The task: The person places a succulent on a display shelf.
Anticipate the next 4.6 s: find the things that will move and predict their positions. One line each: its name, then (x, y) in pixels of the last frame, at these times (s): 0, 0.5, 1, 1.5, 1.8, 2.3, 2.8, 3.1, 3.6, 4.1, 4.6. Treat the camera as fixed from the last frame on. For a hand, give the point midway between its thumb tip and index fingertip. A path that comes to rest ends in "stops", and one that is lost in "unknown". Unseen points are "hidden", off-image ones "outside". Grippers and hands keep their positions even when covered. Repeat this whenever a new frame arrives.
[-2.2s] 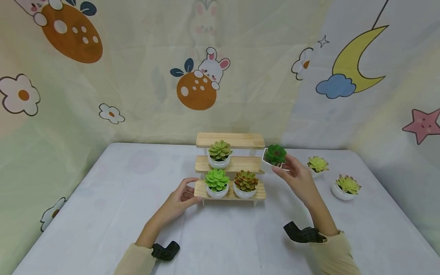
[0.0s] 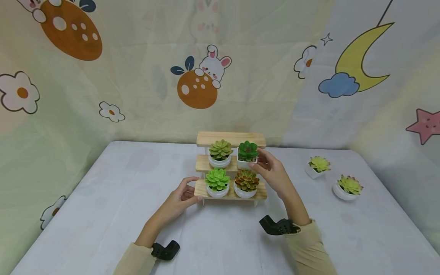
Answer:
pale green succulent in square white pot: (318, 167) (318, 167) (318, 167) (318, 167) (318, 167) (318, 167) (318, 167) (318, 167) (316, 166) (305, 165) (304, 165)
right hand: (255, 156) (253, 157) (253, 157) (266, 154) (287, 152) (324, 154) (327, 162) (327, 166) (323, 170) (314, 168) (312, 167)

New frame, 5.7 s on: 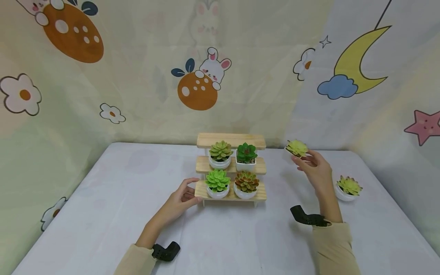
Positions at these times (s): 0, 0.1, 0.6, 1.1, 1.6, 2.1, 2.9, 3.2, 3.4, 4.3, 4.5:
pale green succulent in square white pot: (296, 151) (292, 148) (263, 132) (239, 126) (229, 128) (225, 129) (220, 130) stops
right hand: (303, 153) (298, 149) (268, 132) (247, 126) (236, 127) (231, 127) (227, 129) unknown

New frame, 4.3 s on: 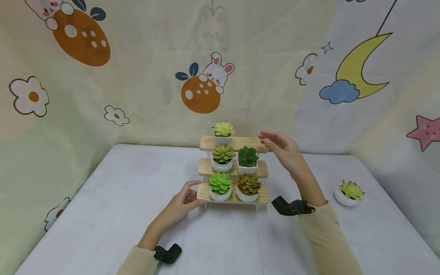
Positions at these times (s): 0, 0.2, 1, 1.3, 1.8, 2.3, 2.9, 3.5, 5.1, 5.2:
red-tipped yellow-green succulent in round white pot: (349, 193) (349, 193) (349, 193) (349, 193) (349, 193) (349, 193) (349, 193) (349, 192) (347, 180) (346, 178)
right hand: (264, 137) (279, 144) (322, 158) (333, 159) (355, 162) (364, 170) (363, 183) (356, 192) (352, 182) (352, 181)

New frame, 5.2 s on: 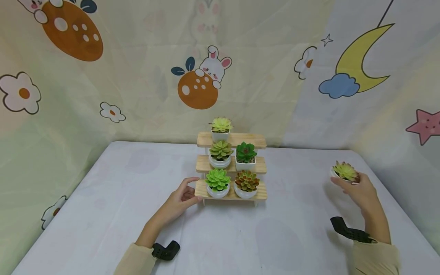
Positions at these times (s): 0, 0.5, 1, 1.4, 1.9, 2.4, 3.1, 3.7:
red-tipped yellow-green succulent in round white pot: (344, 174) (338, 166) (322, 156) (299, 144) (269, 133) (249, 128) (247, 129) hidden
right hand: (350, 177) (341, 169) (325, 159) (302, 147) (270, 135) (262, 128) (250, 126) unknown

